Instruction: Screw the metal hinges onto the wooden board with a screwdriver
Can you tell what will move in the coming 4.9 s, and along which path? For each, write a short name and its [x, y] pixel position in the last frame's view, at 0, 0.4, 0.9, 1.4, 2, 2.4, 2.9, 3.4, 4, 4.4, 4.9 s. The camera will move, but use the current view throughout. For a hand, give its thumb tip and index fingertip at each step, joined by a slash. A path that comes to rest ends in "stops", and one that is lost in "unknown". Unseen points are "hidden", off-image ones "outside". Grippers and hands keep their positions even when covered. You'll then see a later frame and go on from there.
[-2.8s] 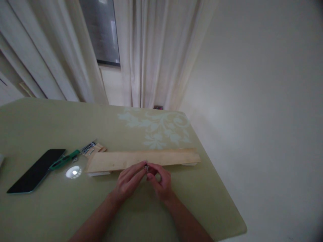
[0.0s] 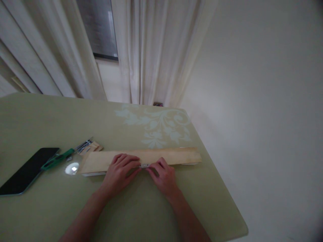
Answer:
green-handled screwdriver: [62, 157] [62, 157] [62, 157] [62, 157] [62, 157] [65, 154] [117, 141] [170, 131] [178, 128] [177, 133] [174, 147]
left hand: [139, 167]/[140, 165] [139, 167]/[141, 165] [139, 168]/[141, 165] [139, 168]/[141, 165] [100, 151]/[100, 148] [66, 156]/[62, 160] [115, 147]/[115, 142] [95, 136]/[96, 137] [91, 147]/[89, 150] [90, 146]/[87, 148] [126, 146]/[127, 143]
right hand: [147, 168]/[149, 168] [147, 169]/[149, 168] [147, 169]/[149, 168] [148, 169]/[148, 168] [148, 170]/[149, 166] [152, 167]/[152, 167] [140, 160]/[142, 144] [178, 135]/[176, 127] [189, 131]/[189, 123] [188, 137]/[188, 127] [185, 143]/[183, 137]

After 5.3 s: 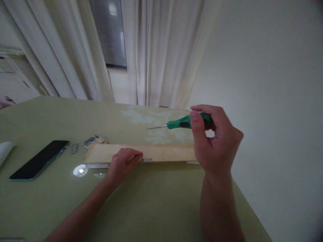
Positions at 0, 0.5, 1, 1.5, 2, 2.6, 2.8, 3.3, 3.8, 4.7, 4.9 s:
green-handled screwdriver: [180, 123] [176, 128] [155, 139] [152, 140] [149, 141] [141, 139] [139, 137] [135, 136] stops
left hand: [140, 155]/[141, 155] [142, 159]/[143, 160] [144, 158]/[143, 155] [144, 158]/[144, 156] [144, 158]/[144, 158] [146, 161]/[145, 158] stops
right hand: [194, 114]/[192, 112] [182, 118]/[184, 122] [152, 130]/[160, 137] [150, 131]/[157, 137] [149, 132]/[157, 138] [143, 139]/[140, 124] [143, 137]/[139, 119] [143, 139]/[134, 119] [140, 139]/[135, 123] [144, 138]/[136, 123] [147, 138]/[136, 121]

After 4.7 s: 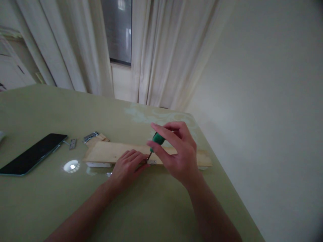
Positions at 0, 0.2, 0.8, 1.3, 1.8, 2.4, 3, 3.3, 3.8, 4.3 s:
right hand: [157, 141]/[152, 125] [161, 141]/[151, 123] [153, 143]/[149, 129] [155, 142]/[148, 126] [151, 144]/[148, 127] [153, 141]/[150, 126] [154, 141]/[151, 124] [154, 142]/[152, 118] [156, 140]/[149, 119] [155, 141]/[150, 123]

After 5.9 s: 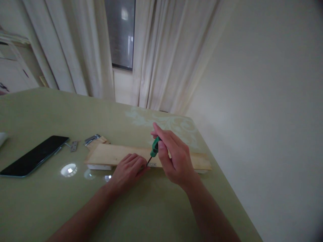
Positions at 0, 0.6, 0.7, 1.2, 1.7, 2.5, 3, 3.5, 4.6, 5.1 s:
right hand: [157, 146]/[150, 127] [154, 146]/[150, 134] [153, 146]/[152, 137] [155, 146]/[150, 131] [157, 146]/[150, 126] [157, 145]/[149, 133] [154, 146]/[149, 134] [152, 146]/[147, 131] [147, 148]/[143, 136] [148, 147]/[146, 139]

